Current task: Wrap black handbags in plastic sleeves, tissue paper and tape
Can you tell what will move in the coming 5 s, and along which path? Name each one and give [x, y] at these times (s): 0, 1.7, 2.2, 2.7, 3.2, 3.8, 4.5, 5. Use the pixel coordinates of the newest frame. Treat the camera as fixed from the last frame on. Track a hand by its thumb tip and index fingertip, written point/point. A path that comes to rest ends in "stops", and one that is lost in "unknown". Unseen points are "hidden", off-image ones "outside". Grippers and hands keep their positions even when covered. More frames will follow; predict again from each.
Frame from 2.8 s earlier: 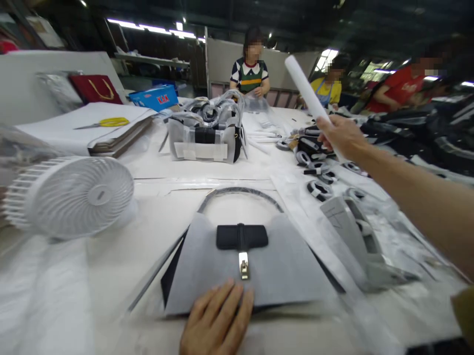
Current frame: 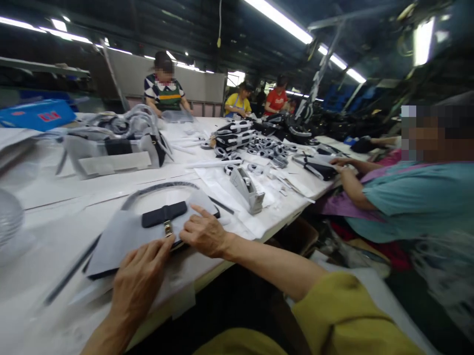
black handbag in tissue wrap: [159, 232] hidden hidden hidden [177, 227] [191, 229] stops
white rectangular foam pad: hidden hidden hidden [331, 260] [243, 202] [143, 237] [150, 228] [150, 237]

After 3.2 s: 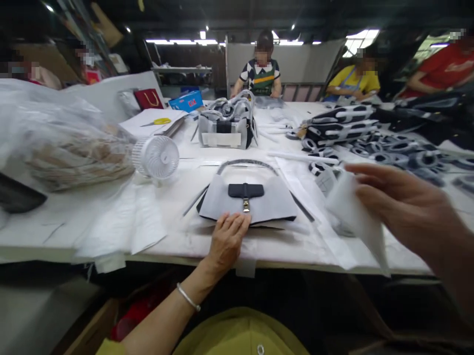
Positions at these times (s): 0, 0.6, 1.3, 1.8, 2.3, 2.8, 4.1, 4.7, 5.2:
white rectangular foam pad: [358, 217] [231, 200] [238, 196] [235, 202] [243, 205] stops
left hand: [242, 229]/[251, 217] [242, 231]/[249, 218] [239, 231]/[248, 217] [241, 230]/[249, 217] [234, 231]/[245, 219] [233, 226]/[244, 219] [243, 218]/[248, 208] [238, 221]/[249, 210] [243, 224]/[248, 211]
right hand: [325, 183]/[319, 169] [208, 192]/[208, 191] [239, 191]/[234, 187] [236, 198]/[232, 193] [236, 207]/[238, 211] [239, 216]/[232, 210] [254, 225]/[247, 205] [256, 183]/[254, 185] [251, 178]/[253, 175]

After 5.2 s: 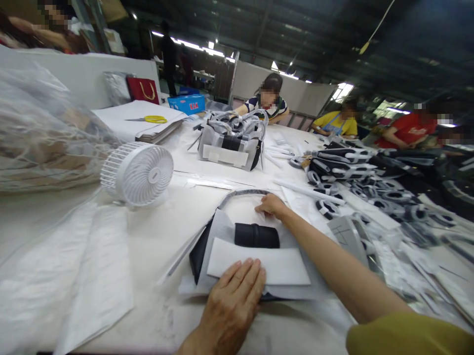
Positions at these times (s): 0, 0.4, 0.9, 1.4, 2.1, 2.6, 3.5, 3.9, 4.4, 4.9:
black handbag in tissue wrap: [256, 256] [257, 257] [260, 253] [261, 253] [253, 243] [246, 257] stops
white rectangular foam pad: [258, 263] [259, 260] [257, 257] [256, 255] [250, 249] [243, 258] [241, 262] stops
translucent tissue strip: hidden hidden [267, 235] [267, 235] hidden hidden hidden [259, 235] [270, 230] [277, 215]
left hand: [260, 296]/[267, 272] [255, 291]/[266, 269] [253, 286]/[267, 268] [256, 281]/[265, 265] [249, 276]/[257, 263] [240, 291]/[252, 273] [255, 264]/[259, 263] [259, 270]/[267, 264] [255, 269]/[269, 261] [253, 269]/[270, 260]
right hand: [257, 209]/[260, 206] [272, 218]/[270, 205] [290, 289]/[269, 268] [288, 274]/[268, 261] [276, 278]/[260, 261] [258, 317]/[253, 271] [278, 255]/[266, 238] [272, 237]/[257, 235] [264, 226]/[265, 226] [291, 200]/[287, 198]

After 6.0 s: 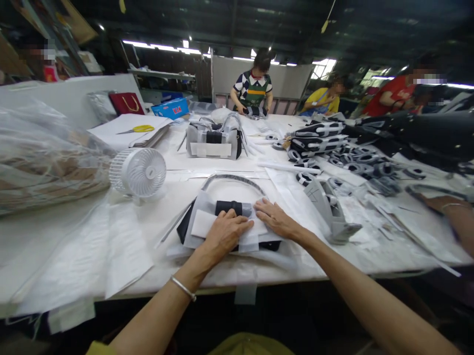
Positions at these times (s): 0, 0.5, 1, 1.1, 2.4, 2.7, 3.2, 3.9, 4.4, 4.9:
left hand: [241, 229]/[253, 225] [239, 229]/[255, 223] [239, 227]/[255, 222] [239, 228]/[256, 223] [247, 241]/[257, 239] [249, 248]/[260, 236] [251, 247]/[260, 241] [249, 247]/[260, 242] [248, 245]/[256, 237] [244, 245]/[249, 222]
right hand: [257, 217]/[254, 208] [257, 287]/[244, 284] [286, 292]/[282, 298] [280, 291]/[279, 295] [266, 245]/[257, 244] [268, 243]/[258, 239] [286, 276]/[275, 270] [267, 279]/[254, 282] [267, 236]/[262, 246] [260, 228]/[257, 234]

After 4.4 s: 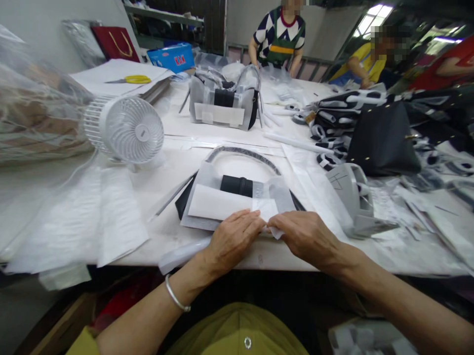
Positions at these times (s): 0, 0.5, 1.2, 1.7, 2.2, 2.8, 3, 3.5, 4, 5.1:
translucent tissue strip: [262, 205] [263, 200] [264, 202] [262, 205] [261, 204] [258, 196] [257, 193] [259, 197] [262, 201] [268, 205]
left hand: [256, 230]/[266, 223] [251, 229]/[260, 206] [250, 219]/[257, 205] [261, 223]/[260, 226] [263, 227]/[259, 229] [252, 226]/[262, 225] [256, 228]/[261, 232] [260, 224]/[265, 221] [261, 226]/[261, 228] [265, 232]/[270, 221]
right hand: [282, 225]/[274, 234] [271, 213]/[268, 220] [277, 225]/[277, 235] [281, 247]/[280, 262] unknown

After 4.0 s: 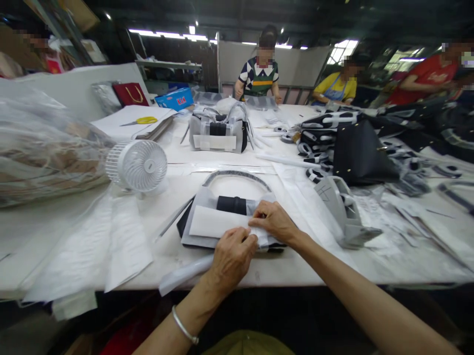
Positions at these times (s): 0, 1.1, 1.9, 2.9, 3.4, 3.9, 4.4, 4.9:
piece of clear tape: hidden [372, 226] [379, 237] [251, 221] [255, 210] [255, 211] hidden hidden
left hand: [254, 242]/[255, 244] [259, 248]/[262, 236] [260, 252]/[262, 236] [256, 248]/[260, 238] [254, 247]/[260, 236] [255, 249]/[261, 237] [244, 247]/[255, 232] [216, 258]/[219, 224]
right hand: [250, 221]/[255, 224] [380, 211]/[380, 223] [381, 232]/[387, 243] [259, 226]/[257, 223] [253, 205]/[249, 191] [253, 207]/[249, 186] [252, 249]/[248, 228] [268, 233]/[258, 219]

